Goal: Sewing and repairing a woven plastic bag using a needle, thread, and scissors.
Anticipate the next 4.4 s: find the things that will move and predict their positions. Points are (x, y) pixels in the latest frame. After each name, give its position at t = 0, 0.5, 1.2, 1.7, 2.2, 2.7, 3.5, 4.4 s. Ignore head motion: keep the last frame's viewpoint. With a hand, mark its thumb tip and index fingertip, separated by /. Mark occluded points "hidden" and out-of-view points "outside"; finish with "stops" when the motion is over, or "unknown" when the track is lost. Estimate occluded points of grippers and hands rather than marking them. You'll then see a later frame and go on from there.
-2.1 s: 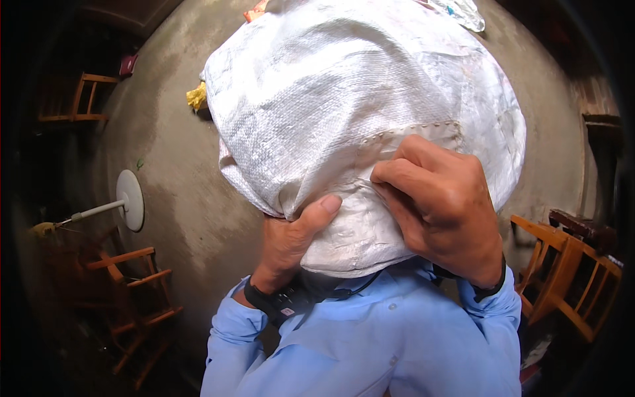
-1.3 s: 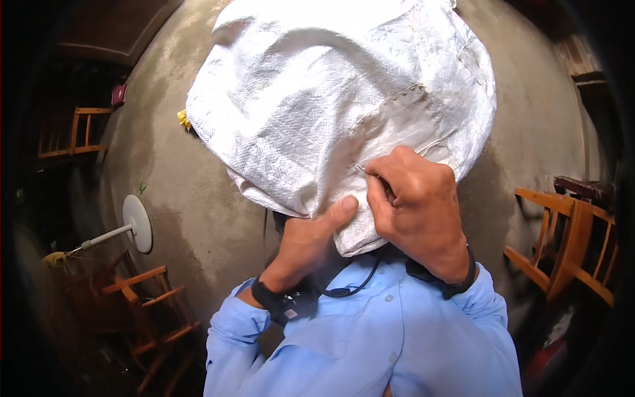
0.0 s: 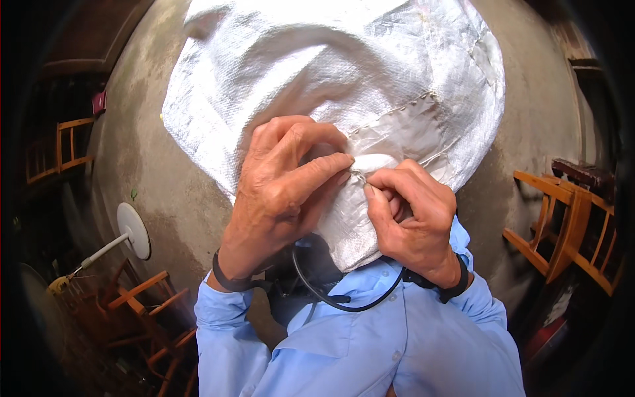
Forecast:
white woven plastic bag: (335, 104) (337, 101) (336, 99) (325, 101) (335, 98) (334, 96) (328, 103) (340, 129)
sewing needle with white thread: (362, 179) (366, 177) (361, 161) (365, 169) (367, 158) (366, 148) (391, 78) hidden
left hand: (338, 175)/(347, 160) (344, 183)/(355, 170) (356, 182)/(362, 171) (358, 176)/(354, 168) (383, 241)/(377, 207) (374, 239)/(375, 204) (364, 241)/(370, 228) (371, 271)/(378, 261)
right hand: (378, 190)/(376, 186) (380, 187)/(380, 182) (395, 173)/(393, 155) (382, 174)/(381, 167) (380, 159)/(380, 155) (371, 141)/(375, 139) (399, 52)/(385, 57) outside

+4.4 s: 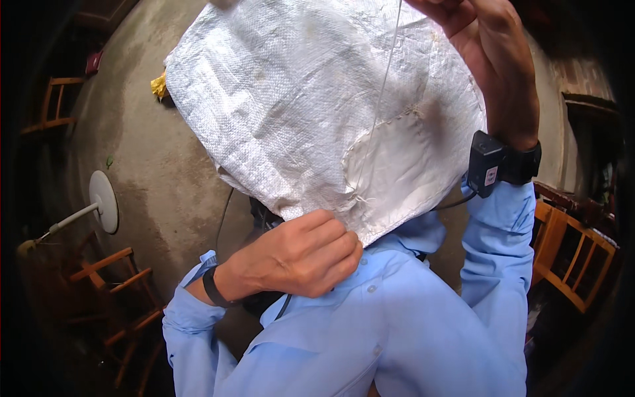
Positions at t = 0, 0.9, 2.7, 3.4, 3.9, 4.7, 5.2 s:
white woven plastic bag: (327, 104) (330, 105) (353, 54) (337, 47) (352, 49) (330, 51) (337, 48)
sewing needle with white thread: hidden hidden (355, 135) (332, 138) (323, 147) (299, 136) (288, 121)
left hand: (343, 254)/(351, 243) (342, 257)/(352, 246) (204, 50)/(218, 59) (277, 133)/(278, 123) (290, 124)/(283, 114) (307, 169)/(295, 132) (306, 184)/(292, 138)
right hand: outside outside (353, 141)/(359, 135) (336, 137)/(337, 125) (331, 145)/(332, 140) (320, 140)/(309, 129) (303, 116)/(302, 111)

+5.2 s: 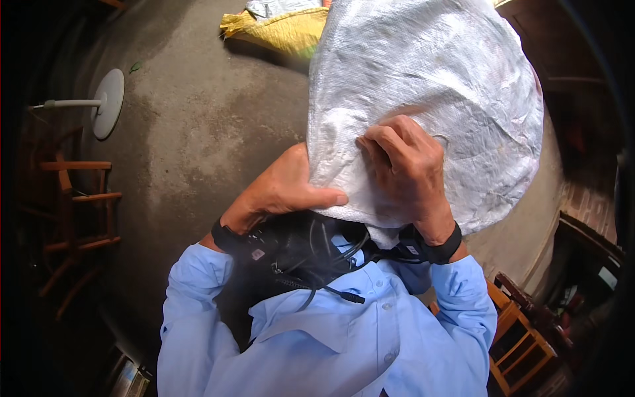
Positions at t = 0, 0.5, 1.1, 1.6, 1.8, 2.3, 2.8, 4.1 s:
white woven plastic bag: (425, 104) (424, 108) (426, 110) (427, 108) (424, 114) (419, 112) (417, 120) (418, 110)
sewing needle with white thread: (357, 141) (347, 165) (349, 160) (368, 180) (377, 181) (391, 179) (381, 182) (362, 161)
left hand: (343, 201)/(343, 152) (349, 201)/(347, 155) (337, 214)/(336, 163) (352, 172)/(341, 145) (350, 173)/(338, 150) (363, 173)/(359, 142) (370, 181)/(371, 151) (359, 163)/(354, 148)
right hand: (370, 143)/(375, 140) (360, 167)/(366, 164) (364, 164)/(366, 159) (370, 185)/(381, 175) (379, 191)/(390, 181) (403, 188)/(414, 175) (395, 192)/(398, 185) (375, 175)/(382, 168)

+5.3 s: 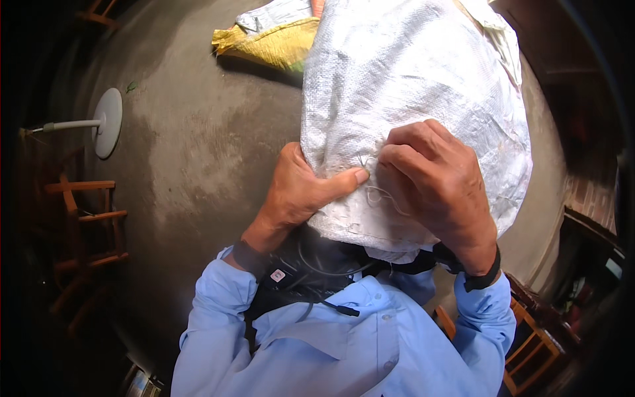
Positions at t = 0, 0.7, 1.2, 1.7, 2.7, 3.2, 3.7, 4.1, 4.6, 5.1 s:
white woven plastic bag: (415, 111) (411, 100) (412, 101) (410, 108) (414, 124) (414, 116) (412, 117) (415, 122) (412, 127) (414, 129)
sewing needle with white thread: (363, 165) (356, 153) (362, 163) (361, 167) (361, 162) (364, 166) (364, 166) (365, 162) stops
right hand: (398, 168)/(397, 155) (370, 151)/(369, 142) (383, 156)/(381, 149) (395, 169)/(399, 163) (384, 191)/(391, 187) (389, 166)/(395, 158) (388, 161)/(394, 154) (386, 190)/(395, 188) (419, 274)/(415, 253) (436, 276)/(429, 258)

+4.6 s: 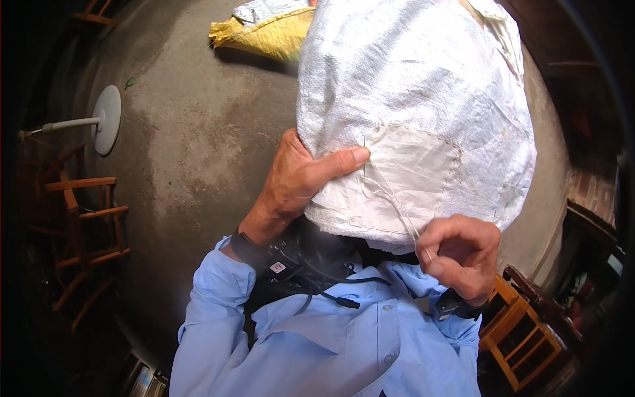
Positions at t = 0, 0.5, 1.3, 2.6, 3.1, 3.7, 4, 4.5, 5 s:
white woven plastic bag: (415, 109) (417, 112) (412, 110) (406, 89) (407, 91) (408, 92) stops
sewing needle with white thread: (364, 143) (364, 141) (363, 141) (364, 142) (364, 142) (374, 140) (372, 142) (378, 135) (367, 147)
right hand: (423, 265)/(419, 242) (441, 267)/(434, 248) (404, 243)/(413, 243) (377, 134)/(380, 142) (377, 139)/(377, 149) (385, 136)/(383, 145) (381, 141)/(378, 148) (388, 132)/(386, 141) (373, 147)/(374, 152)

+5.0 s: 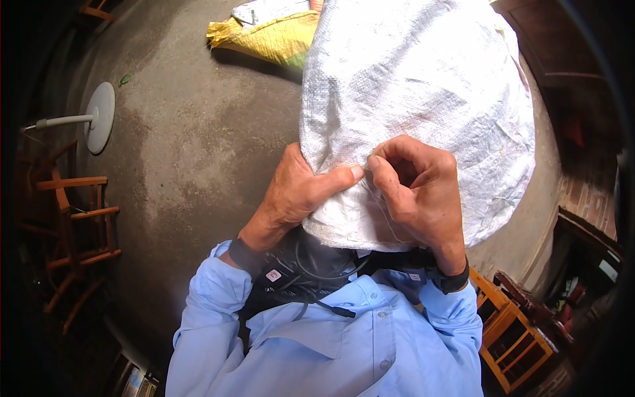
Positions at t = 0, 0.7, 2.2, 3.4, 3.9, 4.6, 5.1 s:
white woven plastic bag: (415, 109) (415, 108) (408, 114) (419, 108) (427, 121) (461, 140) (447, 124)
sewing needle with white thread: (369, 162) (376, 159) (498, 53) (527, 74) (527, 83) hidden hidden
left hand: (357, 169)/(362, 150) (362, 167)/(364, 150) (361, 169)/(359, 151) (356, 179)/(348, 151) (323, 166)/(317, 121) (256, 136)/(256, 117) (370, 143)/(373, 132)
right hand: (375, 162)/(375, 167) (384, 159)/(383, 162) (545, 62)/(512, 35) (553, 73)/(544, 55) (545, 80)/(530, 78) (438, 126)/(436, 128) (471, 140)/(473, 136)

